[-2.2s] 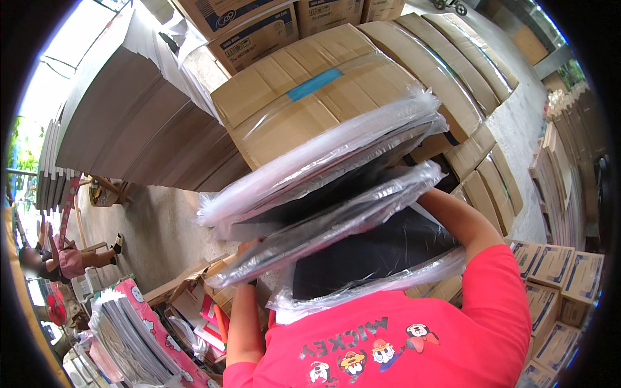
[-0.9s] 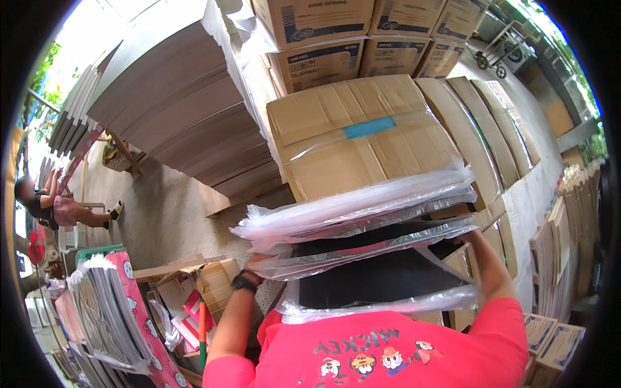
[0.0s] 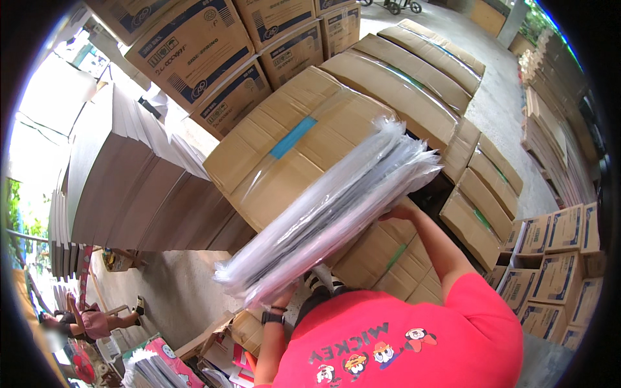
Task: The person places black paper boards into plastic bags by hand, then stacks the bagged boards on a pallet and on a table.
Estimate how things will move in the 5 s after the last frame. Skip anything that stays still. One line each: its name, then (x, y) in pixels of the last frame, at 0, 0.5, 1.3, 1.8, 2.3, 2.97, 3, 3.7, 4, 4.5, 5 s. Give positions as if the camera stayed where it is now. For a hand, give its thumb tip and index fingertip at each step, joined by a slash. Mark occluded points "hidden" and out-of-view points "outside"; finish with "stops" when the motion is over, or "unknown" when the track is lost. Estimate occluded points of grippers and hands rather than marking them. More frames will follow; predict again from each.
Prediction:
bundle of plastic-bagged black boards: (330, 213) (342, 217) (282, 227) (236, 295) (175, 332) hidden hidden outside outside outside outside
left hand: (293, 281)/(286, 273) (307, 278)/(293, 265) (255, 298)/(237, 283) (233, 335)/(228, 326) (182, 375)/(173, 374) unknown
right hand: (381, 216)/(380, 199) (382, 188)/(378, 183) (366, 189)/(360, 173) (267, 267)/(260, 247) (195, 272)/(197, 266) unknown

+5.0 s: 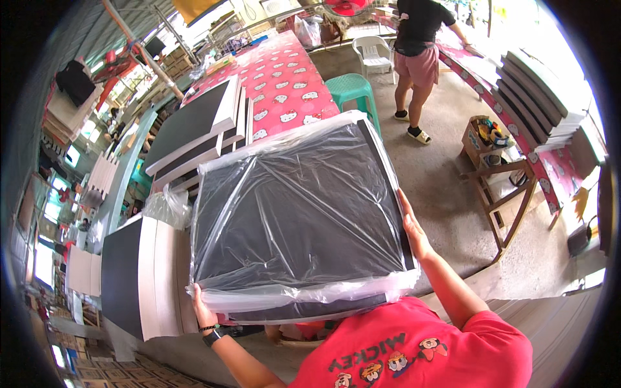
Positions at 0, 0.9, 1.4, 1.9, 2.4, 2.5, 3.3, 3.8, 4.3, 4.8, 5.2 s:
left hand: (194, 286)/(199, 281) (188, 301)/(193, 282) (201, 281)/(201, 272) (203, 291)/(210, 293) (197, 274)/(207, 285) (202, 272)/(208, 281) (213, 297)/(204, 283) (212, 297)/(205, 285) (204, 269)/(207, 274) stops
right hand: (407, 218)/(400, 191) (359, 113)/(353, 113) (376, 112)/(369, 115) (376, 119)/(370, 118) (388, 185)/(389, 178) (390, 180)/(387, 177) (412, 254)/(413, 248) (413, 252)/(418, 245) (395, 241)/(407, 237) (424, 194)/(428, 196) (411, 244)/(416, 239)

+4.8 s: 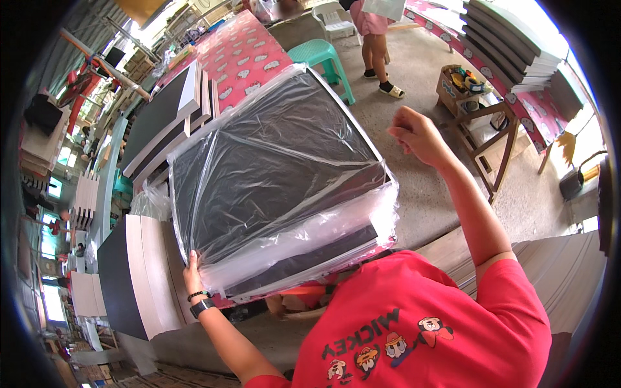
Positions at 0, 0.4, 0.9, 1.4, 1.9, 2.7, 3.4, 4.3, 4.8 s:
bundle of plastic-bagged black boards: (277, 170) (279, 170) (271, 168) (269, 170) (261, 171) (264, 174) (268, 172) (257, 175) (259, 176)
left hand: (192, 252)/(199, 257) (192, 252)/(201, 257) (195, 240)/(180, 245) (201, 231)/(174, 228) (279, 225)/(265, 208) (288, 225)/(272, 202) (215, 235)/(202, 228) (189, 276)/(190, 263) (188, 270)/(188, 262)
right hand: (392, 130)/(398, 132) (390, 184)/(395, 179) (372, 188)/(371, 173) (385, 173)/(385, 165) (379, 136)/(383, 129) (326, 225)/(331, 219) (387, 184)/(389, 178) (309, 68)/(306, 67) (319, 75)/(310, 75)

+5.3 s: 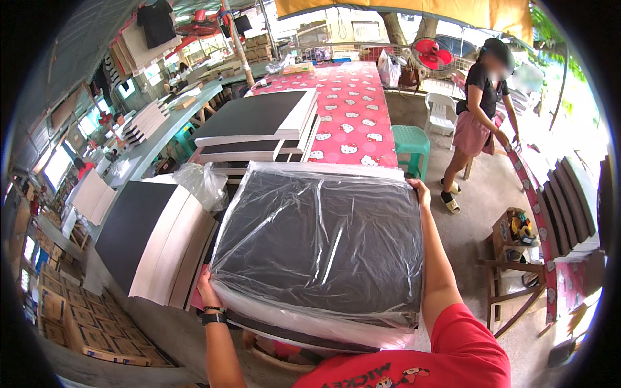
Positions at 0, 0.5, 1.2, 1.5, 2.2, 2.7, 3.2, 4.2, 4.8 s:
bundle of plastic-bagged black boards: (320, 241) (330, 245) (322, 228) stops
left hand: (207, 270)/(213, 262) (214, 265)/(214, 256) (224, 369)/(235, 366) outside (163, 354)/(167, 358) (102, 295)/(104, 298) (59, 248)/(61, 248) (154, 203)/(164, 199) (200, 132)/(204, 121)
right hand: (417, 181)/(409, 180) (424, 176)/(416, 172) outside outside outside (98, 311)/(99, 314) (133, 284)/(138, 282) (130, 211)/(137, 209) (153, 172)/(159, 168)

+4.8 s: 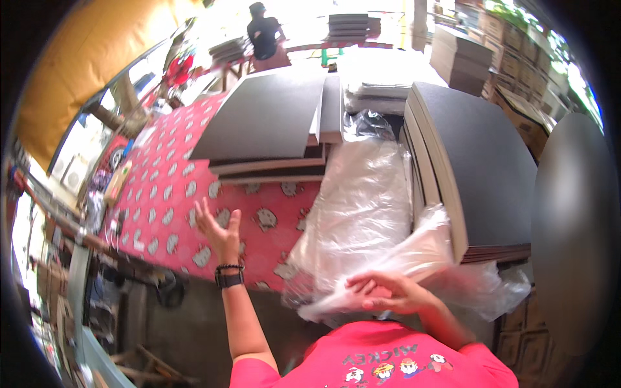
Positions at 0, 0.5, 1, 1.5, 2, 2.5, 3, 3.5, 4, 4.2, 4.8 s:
stack of unbagged black boards: (267, 113) (267, 109) (282, 113) (253, 170) (253, 186) (216, 135) (216, 160) (218, 153) (220, 150) (201, 119) (143, 181)
left hand: (232, 212)/(209, 199) (275, 143)/(273, 127) (209, 144)/(217, 153) (183, 193)/(191, 193) (201, 192)/(208, 187) (151, 195)/(153, 185) (159, 206)/(159, 192) (163, 204)/(164, 191) (201, 238)/(200, 225) (206, 227)/(200, 208) (222, 253)/(214, 237)
right hand: (364, 303)/(350, 278) (314, 139)/(314, 132) (326, 127)/(332, 128) (290, 253)/(310, 234) (296, 213)/(311, 206) (240, 194)/(270, 170) (246, 207)/(267, 172) (256, 193)/(271, 165) (240, 157)/(264, 141) (173, 135)/(205, 101) (126, 180)/(134, 140)

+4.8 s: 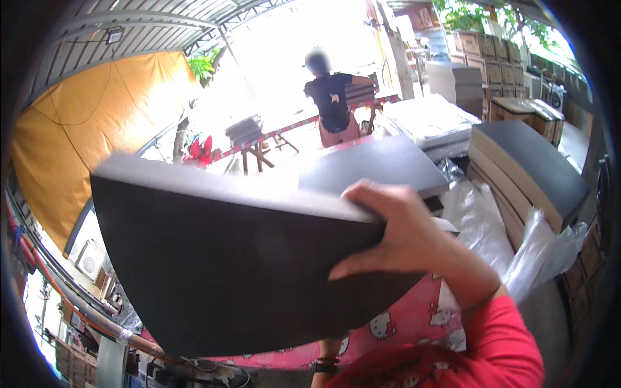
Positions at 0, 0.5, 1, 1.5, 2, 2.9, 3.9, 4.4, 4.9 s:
stack of unbagged black boards: (252, 272) (320, 261) (320, 261) (401, 211) (359, 209) (300, 341) (295, 349) (306, 335) (305, 345)
green plastic stool: hidden hidden hidden hidden hidden hidden (431, 364) (445, 358) hidden
left hand: (349, 332)/(339, 319) (293, 340)/(283, 318) (249, 325)/(227, 311) (301, 303)/(261, 269) (274, 324)/(240, 293) (249, 376)/(258, 377) (260, 381)/(268, 379) (259, 377)/(268, 371) outside/(306, 383)
right hand: (347, 262)/(354, 201) (411, 271)/(413, 237) (407, 304)/(401, 287) (402, 306)/(395, 291) (407, 324)/(398, 309) (389, 350)/(386, 348) (427, 381)/(427, 380) (431, 379)/(430, 376) (436, 355)/(434, 353)

